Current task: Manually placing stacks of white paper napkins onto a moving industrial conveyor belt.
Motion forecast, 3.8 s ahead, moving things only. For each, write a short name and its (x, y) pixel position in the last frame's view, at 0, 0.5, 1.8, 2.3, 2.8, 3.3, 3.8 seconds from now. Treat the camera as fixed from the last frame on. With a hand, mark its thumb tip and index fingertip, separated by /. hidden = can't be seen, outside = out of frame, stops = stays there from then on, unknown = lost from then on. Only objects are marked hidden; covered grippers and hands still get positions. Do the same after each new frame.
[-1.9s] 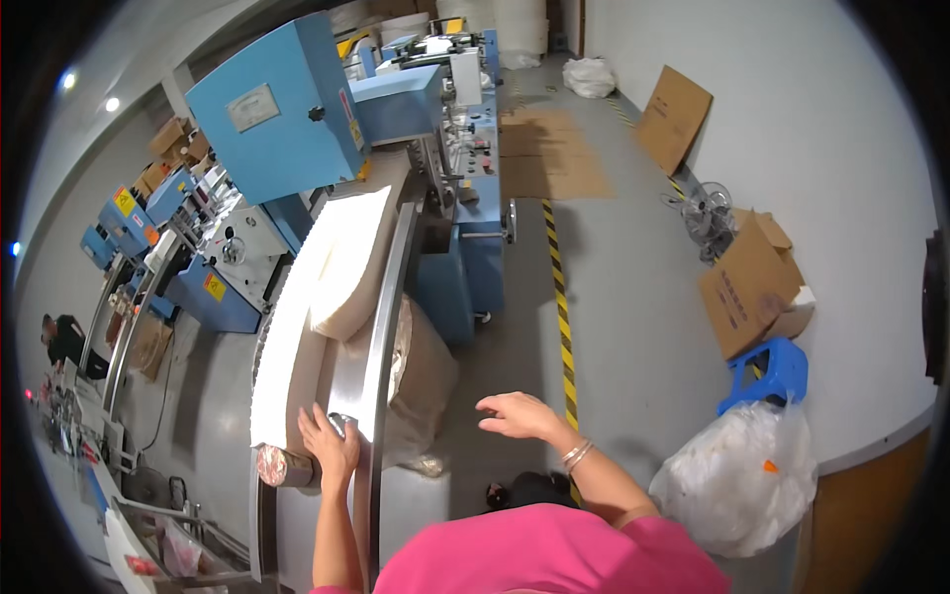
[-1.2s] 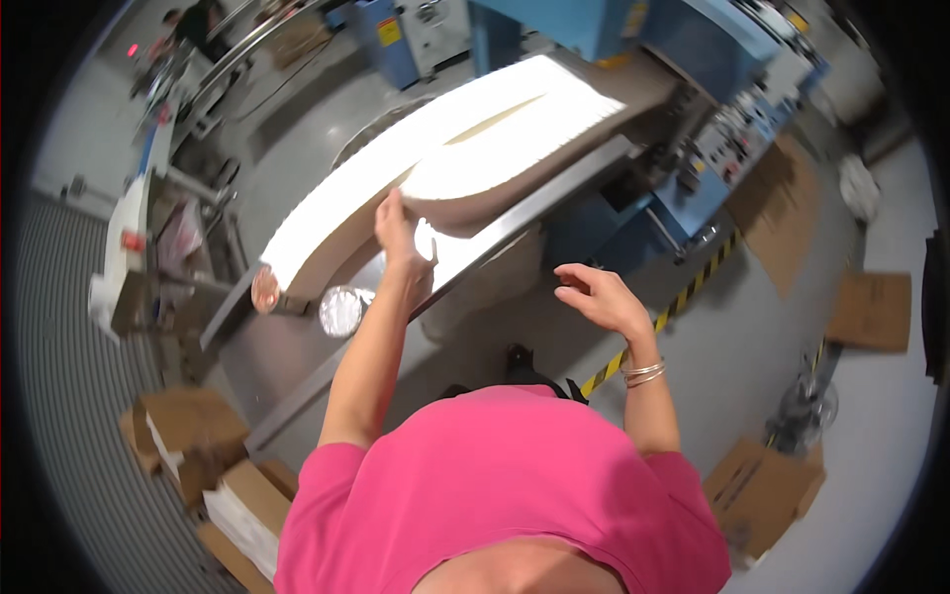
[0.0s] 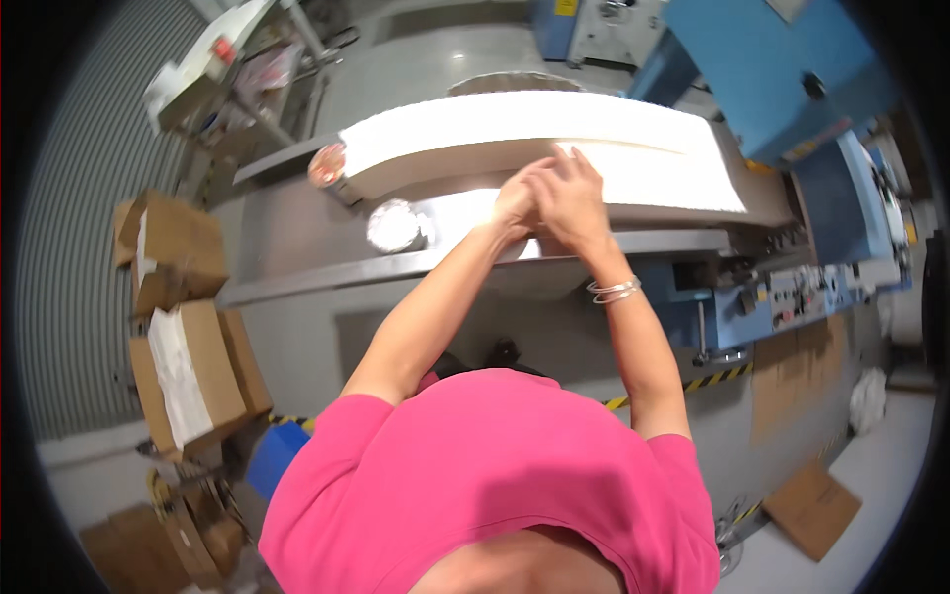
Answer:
silver foil-topped cylindrical weight: (398, 227) (432, 212) (509, 193) (509, 193) (509, 193) (509, 193) hidden
left hand: (554, 178)/(550, 160) (448, 237)/(414, 192) (269, 301)/(265, 292) (94, 416)/(83, 404) (62, 270)/(51, 269) (95, 152)/(87, 150) (174, 27)/(177, 31)
right hand: (536, 184)/(540, 174) (547, 201)/(550, 185) (365, 256)/(366, 233) (255, 262)/(252, 237) (216, 222)/(215, 209) (235, 157)/(241, 146) (316, 48)/(324, 42)

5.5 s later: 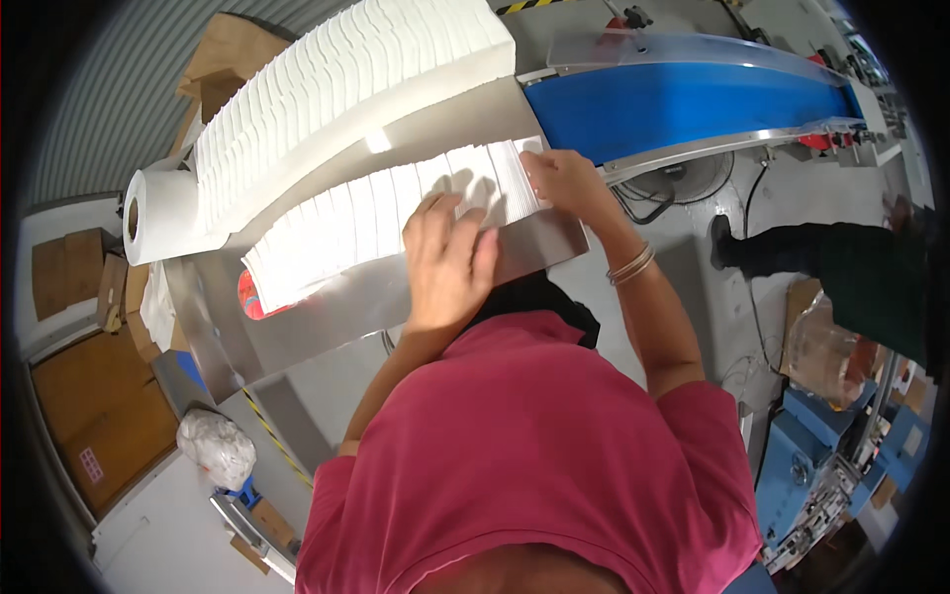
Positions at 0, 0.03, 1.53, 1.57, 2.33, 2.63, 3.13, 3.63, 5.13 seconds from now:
small stack of white napkins: (527, 175) (527, 171) (574, 112) (582, 104) (794, 44) (794, 44) (794, 44) (794, 44) hidden
small stack of white napkins: hidden hidden hidden hidden (442, 121) (451, 123) (488, 146) (577, 101) (795, 68)
left hand: (487, 232)/(482, 214) (494, 226)/(489, 207) (454, 198)/(436, 169) (454, 198)/(437, 170) (472, 202)/(456, 177) (470, 200)/(448, 180) (447, 205)/(443, 184) (425, 201)/(405, 173) (410, 204)/(389, 175)
right hand: (525, 159)/(533, 172) (522, 157)/(531, 174) (569, 127)/(567, 126) (580, 119)/(580, 119) (457, 159)/(458, 160) (463, 155)/(452, 156) (498, 161)/(477, 163) (603, 113)/(600, 110) (591, 121)/(579, 103)

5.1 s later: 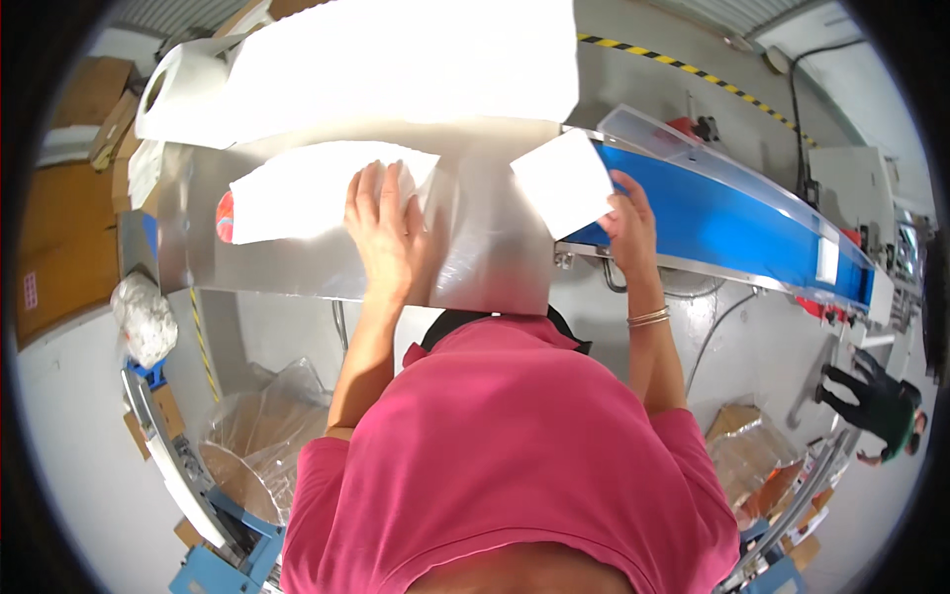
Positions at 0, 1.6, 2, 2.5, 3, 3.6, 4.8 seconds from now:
short row of folded white napkins: (327, 189) (327, 189) (327, 189) (327, 189) (327, 189) (327, 189) (320, 170)
small stack of white napkins: (564, 184) (730, 226) (730, 226) (819, 256) (836, 254) (866, 281) hidden
small stack of white napkins: hidden (430, 170) (473, 174) (657, 214) (657, 214) (789, 241) hidden
left hand: (407, 202)/(400, 168) (400, 200)/(405, 175) (362, 191)/(358, 164) (307, 201)/(302, 176) (279, 194)/(266, 175) (298, 183)/(291, 161) (269, 193)/(247, 184)
right hand: (612, 200)/(612, 177) (444, 157)/(462, 150) (529, 176)/(528, 158) (821, 241)/(827, 253) (835, 256)/(845, 278) (787, 237)/(806, 252) (390, 159)/(394, 152)

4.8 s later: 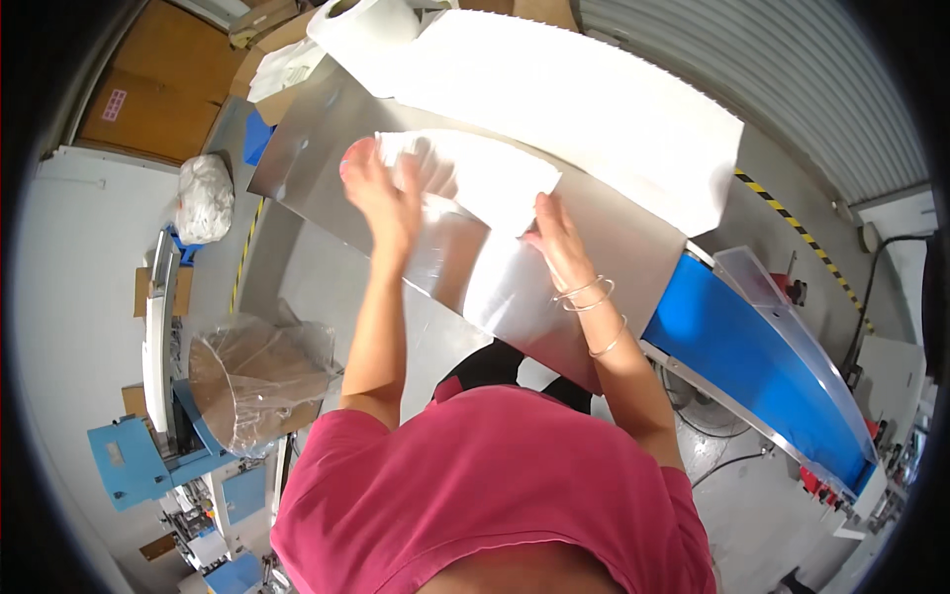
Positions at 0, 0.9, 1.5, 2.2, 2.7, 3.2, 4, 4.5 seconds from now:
short row of folded white napkins: (472, 172) (570, 261) (575, 266) (574, 262) (584, 266) (524, 235) (536, 244) (536, 244)
small stack of white napkins: hidden hidden hidden (684, 300) (770, 353) stops
small stack of white napkins: hidden hidden hidden hidden hidden hidden (618, 310) (641, 330)
left hand: (409, 165)/(391, 145) (519, 239)/(512, 222) (520, 250)/(508, 218) (523, 249)/(502, 207) (534, 250)/(517, 210) (482, 200)/(456, 187) (601, 304)/(604, 269) (579, 292)/(597, 256)
right hand: (536, 196)/(534, 189) (639, 283)/(634, 283) (652, 272)/(638, 266) (681, 298)/(678, 296) (671, 289)/(652, 287) (574, 246)/(588, 241) (610, 288)/(630, 270) (658, 340)/(651, 336)

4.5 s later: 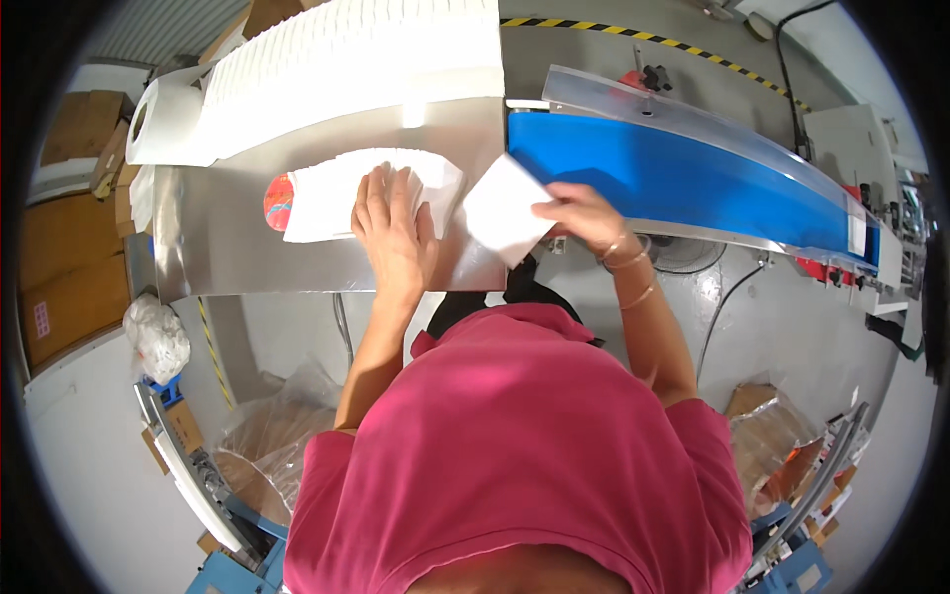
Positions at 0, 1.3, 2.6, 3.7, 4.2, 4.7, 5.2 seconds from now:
small stack of white napkins: (508, 208) (801, 204) hidden hidden hidden hidden hidden
small stack of white napkins: hidden (593, 152) (809, 209) (809, 209) hidden hidden hidden
small stack of white napkins: hidden hidden (613, 161) (792, 221) (814, 220) (478, 127) (447, 125)
left hand: (419, 209)/(408, 168) (414, 208)/(410, 173) (406, 204)/(390, 169) (358, 205)/(352, 181) (351, 214)/(343, 186) (389, 207)/(378, 183) (380, 206)/(368, 184)
right hand: (539, 208)/(536, 208) (626, 172)/(627, 147) (637, 165)/(645, 141) (788, 202)/(806, 193) (812, 212)/(812, 202) (474, 124)/(486, 100) (417, 168)/(422, 169)

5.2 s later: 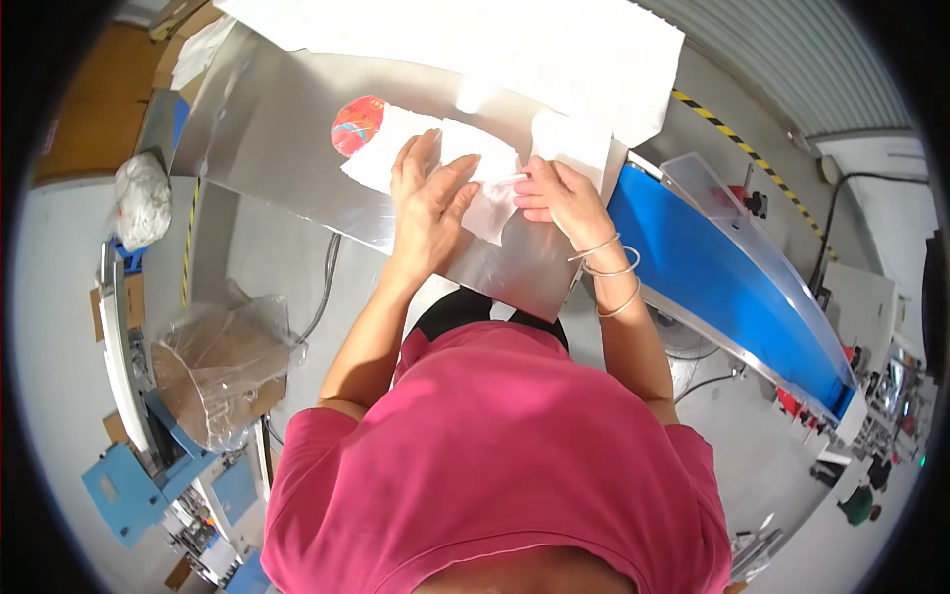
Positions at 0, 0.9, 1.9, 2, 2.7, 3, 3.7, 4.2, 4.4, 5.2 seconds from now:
small stack of white napkins: (572, 147) (569, 169) (581, 168) (581, 168) (635, 221) (706, 265) (819, 367) (819, 367) (819, 367) hidden
small stack of white napkins: hidden hidden hidden hidden hidden hidden (711, 258) (787, 323) stops
small stack of white napkins: hidden hidden hidden hidden hidden hidden hidden (609, 206) (718, 260) (789, 333)
right hand: (525, 172)/(523, 173) (580, 167)/(599, 151) (604, 178)/(608, 175) (602, 177)/(607, 174) (640, 225)/(641, 230) (674, 221)/(708, 223) (698, 255)/(720, 241) (644, 222)/(658, 208) (713, 260)/(737, 250) (699, 250)/(721, 239)

